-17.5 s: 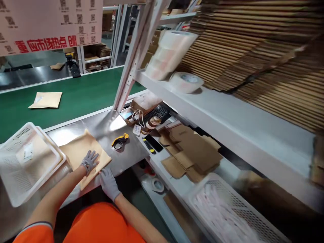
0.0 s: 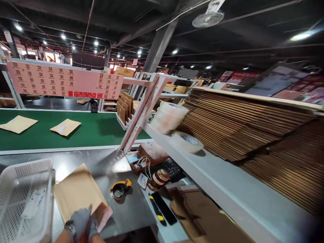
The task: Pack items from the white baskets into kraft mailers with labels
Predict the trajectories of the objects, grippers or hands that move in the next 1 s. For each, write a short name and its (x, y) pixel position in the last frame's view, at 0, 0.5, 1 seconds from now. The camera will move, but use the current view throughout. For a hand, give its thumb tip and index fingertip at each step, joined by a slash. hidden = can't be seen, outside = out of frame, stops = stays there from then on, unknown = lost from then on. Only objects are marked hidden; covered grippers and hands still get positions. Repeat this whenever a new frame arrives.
left hand: (85, 219)/(94, 207) (88, 211)/(91, 199) (88, 219)/(93, 205)

